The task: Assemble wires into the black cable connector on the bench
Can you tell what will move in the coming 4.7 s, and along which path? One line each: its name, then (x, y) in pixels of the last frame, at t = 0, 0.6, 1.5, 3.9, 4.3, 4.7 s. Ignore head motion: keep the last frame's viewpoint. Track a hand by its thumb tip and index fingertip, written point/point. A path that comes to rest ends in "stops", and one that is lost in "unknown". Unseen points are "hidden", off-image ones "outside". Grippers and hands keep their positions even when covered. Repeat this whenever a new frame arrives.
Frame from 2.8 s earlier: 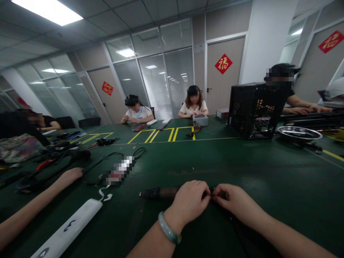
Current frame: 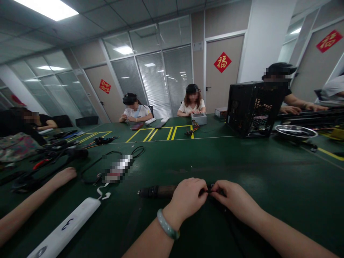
black corded electric screwdriver: (172, 191) (172, 192) (171, 192) hidden hidden (175, 176)
left hand: (207, 195)/(207, 193) (206, 196)/(206, 190) (206, 194)/(206, 192) (212, 200)/(216, 191) (212, 194)/(216, 180) (199, 177)/(198, 167)

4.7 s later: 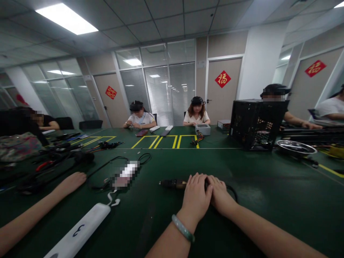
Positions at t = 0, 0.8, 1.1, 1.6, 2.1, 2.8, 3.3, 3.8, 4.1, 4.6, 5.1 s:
black corded electric screwdriver: (187, 184) (187, 189) (189, 191) (188, 193) stops
left hand: (212, 185)/(209, 176) (210, 196)/(209, 180) (219, 199)/(221, 191) (218, 199)/(220, 197) (214, 199)/(216, 197) (214, 202)/(217, 196) (216, 202)/(217, 197) (216, 202)/(219, 201) stops
right hand: (210, 191)/(204, 179) (231, 203)/(230, 201) (235, 212)/(230, 206) (232, 217)/(233, 219) (228, 200)/(227, 203) (227, 203)/(227, 206) (225, 203)/(225, 206) (226, 204)/(226, 206) (227, 204)/(226, 206) (226, 202)/(226, 205) (227, 206)/(226, 207)

